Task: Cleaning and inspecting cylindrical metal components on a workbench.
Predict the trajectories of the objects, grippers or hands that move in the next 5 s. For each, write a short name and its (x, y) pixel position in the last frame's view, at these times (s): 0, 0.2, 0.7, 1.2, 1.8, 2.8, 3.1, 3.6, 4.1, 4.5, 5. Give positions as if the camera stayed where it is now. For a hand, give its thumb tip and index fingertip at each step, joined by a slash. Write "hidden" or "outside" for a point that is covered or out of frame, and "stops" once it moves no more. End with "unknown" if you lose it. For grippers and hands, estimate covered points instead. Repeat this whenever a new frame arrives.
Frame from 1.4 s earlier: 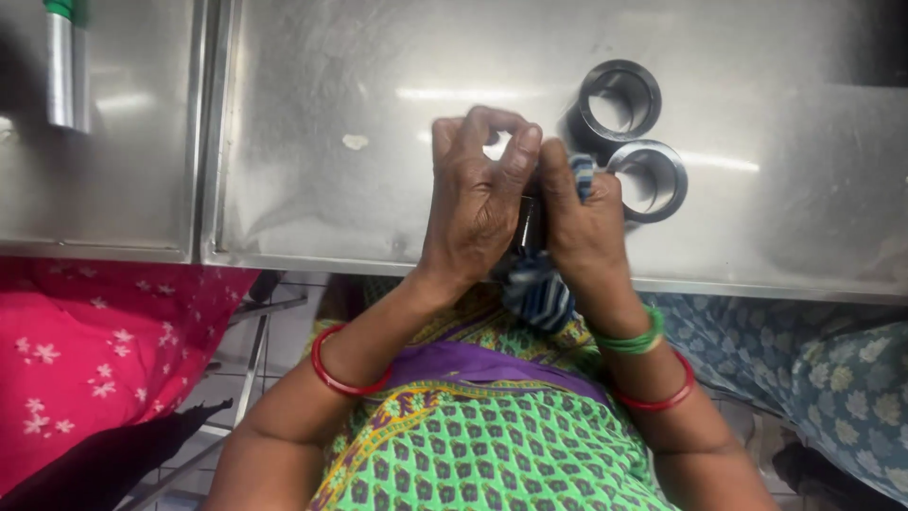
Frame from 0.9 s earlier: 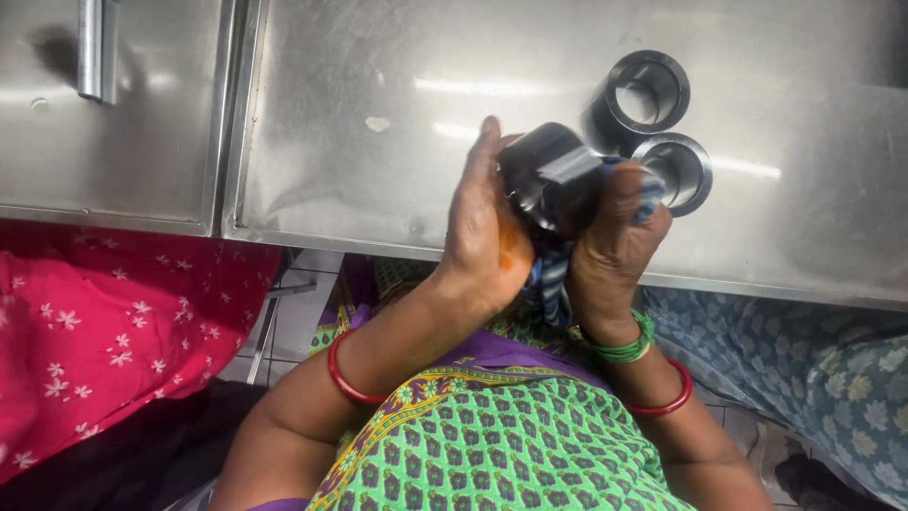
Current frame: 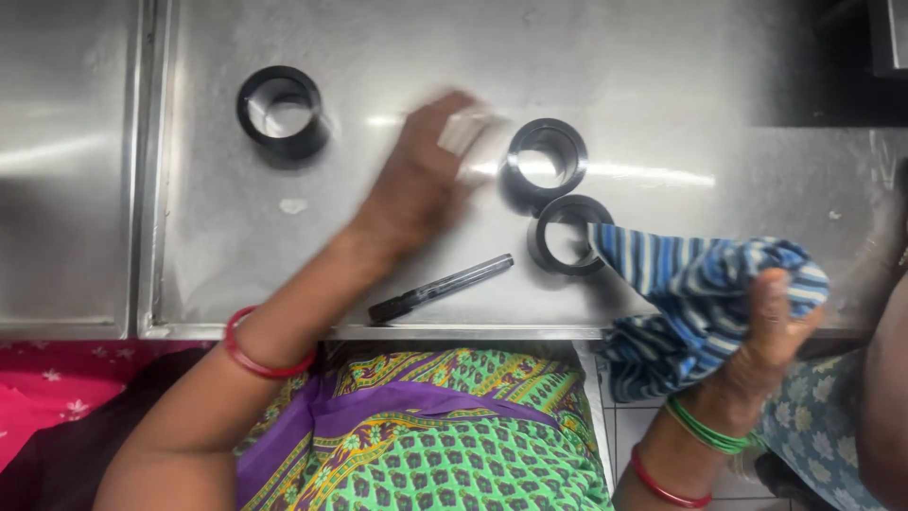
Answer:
black metal ring: (545, 162) (542, 160) (484, 245) (462, 264) (469, 243) (310, 248) (388, 186) (288, 153) stops
black metal ring: (572, 234) (572, 234) (572, 234) (572, 234) (572, 234) (572, 234) (572, 234) (572, 234) (565, 213) (548, 244) (479, 255)
blue striped cloth: (702, 301) (677, 301) (526, 209) (534, 241) (522, 301) (598, 234) (575, 210) (602, 265) (676, 255) (595, 236) (556, 232)
left hand: (470, 171)/(481, 122) (521, 193)/(541, 177) (492, 178)/(522, 197) (462, 189)/(486, 204) (464, 158)/(506, 187) (383, 184)/(453, 174) (444, 220)/(436, 170) (479, 214)/(477, 175) (590, 229)/(576, 223) (516, 180)/(543, 193) (497, 188)/(517, 197)
right hand: (786, 271)/(746, 281) (720, 275)/(708, 286) (485, 240)/(504, 212) (545, 194)/(505, 215) (573, 215)/(512, 231) (547, 264)/(574, 233) (508, 238)/(547, 225) (548, 143)/(574, 175) (654, 226)/(651, 216) (609, 187)/(576, 184) (552, 203)/(537, 228)

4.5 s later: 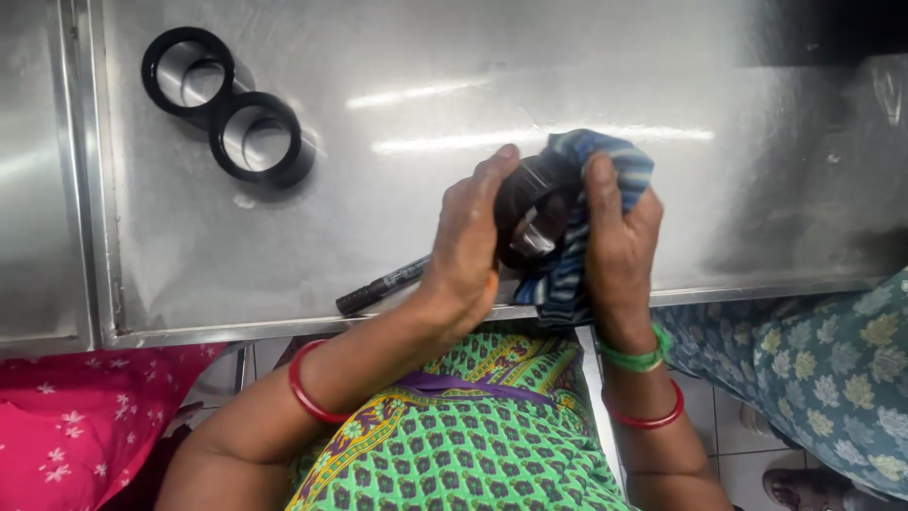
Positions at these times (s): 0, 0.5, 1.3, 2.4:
black metal ring: (536, 213) (494, 229) (507, 235) (491, 202)
blue striped cloth: (585, 206) (544, 204) (534, 218) (553, 219)
left hand: (501, 153)/(529, 165) (482, 161)/(503, 171) (465, 145)/(518, 161) (461, 134)/(512, 140)
right hand: (597, 154)/(562, 154) (539, 174)/(526, 202) (612, 136)/(552, 180) (560, 197)/(570, 188)

